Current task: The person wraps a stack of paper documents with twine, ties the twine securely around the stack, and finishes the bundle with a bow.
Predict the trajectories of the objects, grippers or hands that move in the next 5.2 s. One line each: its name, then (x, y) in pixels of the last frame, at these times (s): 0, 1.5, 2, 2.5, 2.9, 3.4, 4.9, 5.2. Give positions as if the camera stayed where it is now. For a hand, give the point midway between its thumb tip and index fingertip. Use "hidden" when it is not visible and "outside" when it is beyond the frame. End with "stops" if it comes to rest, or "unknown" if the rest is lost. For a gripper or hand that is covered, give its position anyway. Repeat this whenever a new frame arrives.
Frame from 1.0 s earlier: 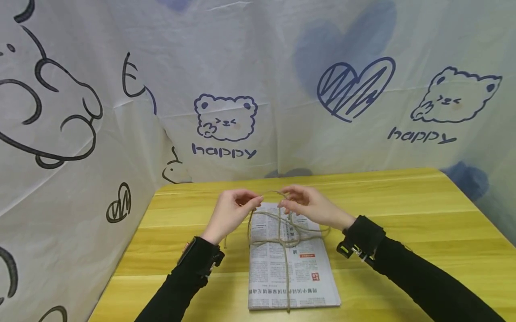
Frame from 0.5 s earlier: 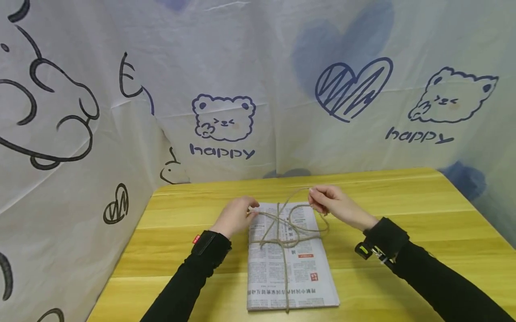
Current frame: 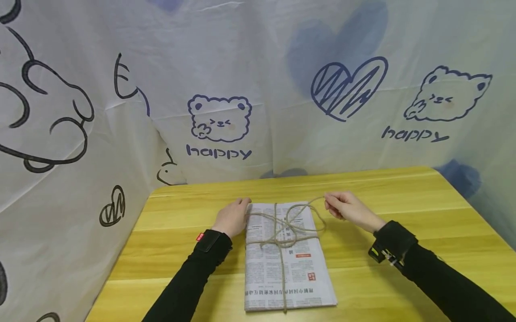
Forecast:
left hand: (248, 208) (252, 237) (265, 242) (261, 242) (253, 229) (264, 236) (157, 239) (199, 219)
right hand: (320, 201) (291, 189) (294, 195) (310, 219) (303, 222) (299, 224) (372, 223) (344, 218)

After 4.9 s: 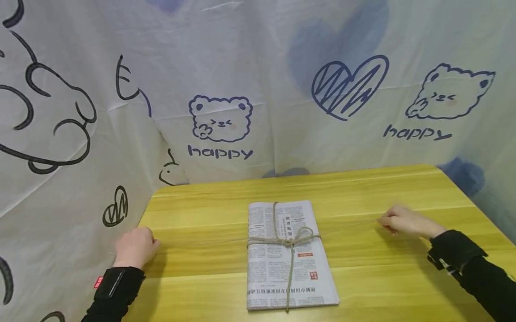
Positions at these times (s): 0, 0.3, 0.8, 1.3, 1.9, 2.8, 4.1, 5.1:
tan twine: (290, 242) (290, 243) (290, 243) (290, 240) (299, 239) stops
stack of folded newspapers: (289, 253) (289, 253) (289, 253) (289, 253) (299, 251) stops
left hand: (159, 239) (201, 218) (271, 231) (257, 230) (232, 240) (256, 238) (243, 234) (229, 227)
right hand: (374, 222) (346, 217) (307, 236) (318, 230) (338, 233) (312, 237) (321, 236) (325, 237)

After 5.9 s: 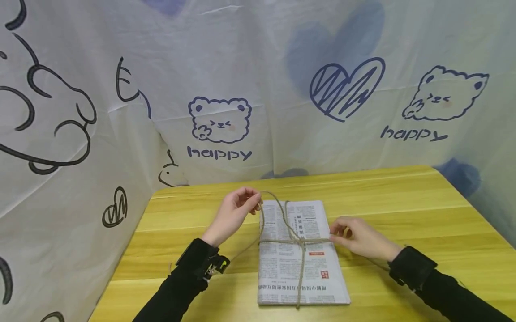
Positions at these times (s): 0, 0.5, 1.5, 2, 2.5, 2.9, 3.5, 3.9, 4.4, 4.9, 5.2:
left hand: (258, 196) (266, 196) (261, 200) (261, 202) (262, 203) (261, 204) (270, 206) (277, 207) (277, 206) (274, 214) (259, 209)
right hand: (324, 234) (333, 238) (323, 209) (304, 202) (292, 211) (301, 213) (288, 213) (296, 206) (297, 204) (305, 203) (307, 202)

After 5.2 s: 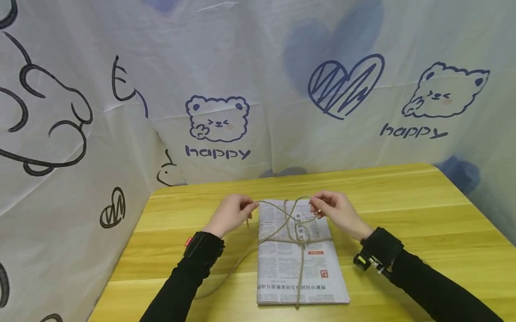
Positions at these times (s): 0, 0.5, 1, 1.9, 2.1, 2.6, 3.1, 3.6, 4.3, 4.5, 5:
left hand: (257, 208) (285, 245) (288, 251) (286, 210) (282, 211) (268, 207) (263, 205) (261, 205) (264, 206) stops
right hand: (306, 201) (302, 201) (301, 204) (296, 211) (297, 211) (285, 248) (292, 251) (312, 257) (295, 250) (297, 243) (298, 237)

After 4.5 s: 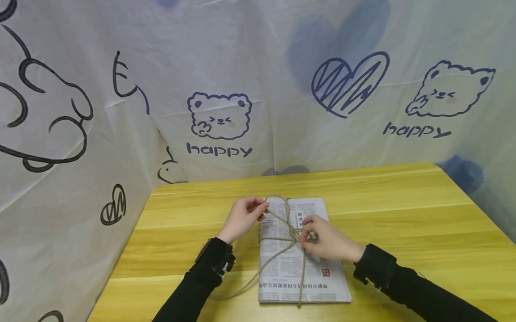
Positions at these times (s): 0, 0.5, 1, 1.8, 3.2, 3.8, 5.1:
left hand: (266, 205) (266, 206) (266, 206) (269, 219) (281, 236) (299, 216) (289, 219)
right hand: (299, 241) (299, 236) (299, 236) (301, 227) (304, 208) (306, 206) (311, 238)

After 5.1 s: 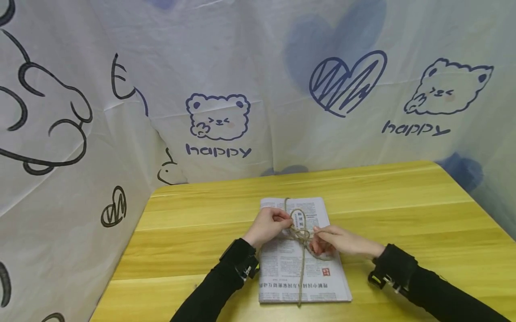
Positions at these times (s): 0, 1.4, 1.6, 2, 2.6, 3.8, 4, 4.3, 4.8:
left hand: (289, 219) (286, 220) (282, 221) (274, 226) (278, 224) (269, 229) (266, 230) (263, 232) (268, 227)
right hand: (311, 237) (307, 235) (313, 233) (319, 234) (315, 239) (336, 223) (341, 223) (344, 223) (340, 215)

